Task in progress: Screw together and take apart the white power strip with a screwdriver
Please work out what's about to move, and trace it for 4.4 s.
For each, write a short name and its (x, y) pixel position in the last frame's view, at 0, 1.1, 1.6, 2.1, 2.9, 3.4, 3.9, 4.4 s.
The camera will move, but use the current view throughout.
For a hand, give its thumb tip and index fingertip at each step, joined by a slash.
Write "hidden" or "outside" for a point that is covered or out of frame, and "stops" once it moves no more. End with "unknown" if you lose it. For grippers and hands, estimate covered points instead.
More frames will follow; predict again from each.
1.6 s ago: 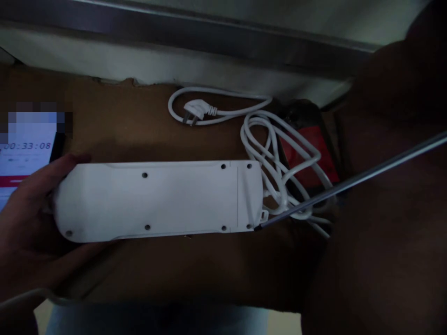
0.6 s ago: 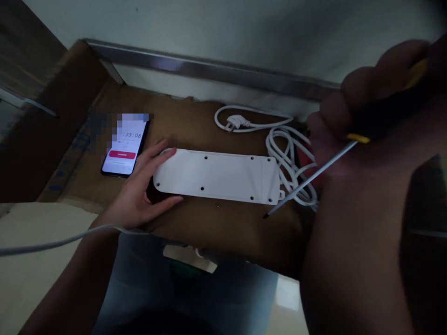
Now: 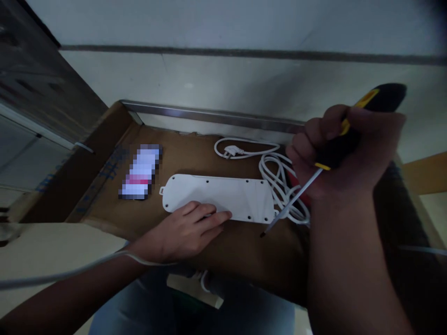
black and yellow screwdriver: (324, 164) (327, 164) (364, 159) (384, 150) (388, 149) (362, 143) (338, 137) (315, 131)
left hand: (215, 228)/(220, 225) (226, 243)/(221, 246) (189, 167)/(189, 168) (195, 152)/(194, 152) (244, 223)/(255, 183) (241, 223)/(252, 187) (254, 232)/(254, 183) (260, 193)/(269, 179)
right hand: (348, 114)/(334, 140) (356, 118)/(334, 134) outside/(395, 123) outside outside/(439, 123) unknown

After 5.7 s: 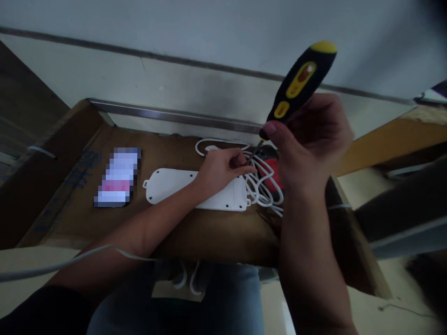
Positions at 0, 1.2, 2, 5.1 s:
black and yellow screwdriver: (275, 119) (285, 121) (276, 125) (307, 146)
left hand: (256, 169)/(241, 169) (254, 170)/(251, 167) (254, 168)/(246, 164) (236, 178)/(241, 176)
right hand: (264, 128)/(289, 112) (260, 126)/(275, 102) (250, 130)/(268, 109) (303, 125)/(295, 134)

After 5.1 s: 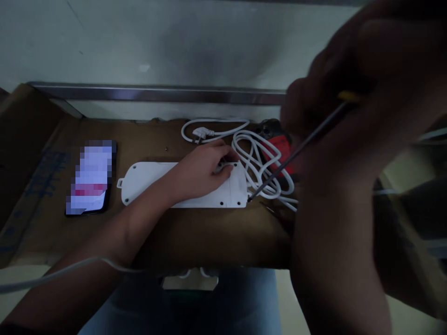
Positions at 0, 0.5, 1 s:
black and yellow screwdriver: (345, 100) (281, 128) (266, 139)
right hand: (338, 57)/(318, 81) (266, 90)/(261, 110) (251, 110)/(242, 125)

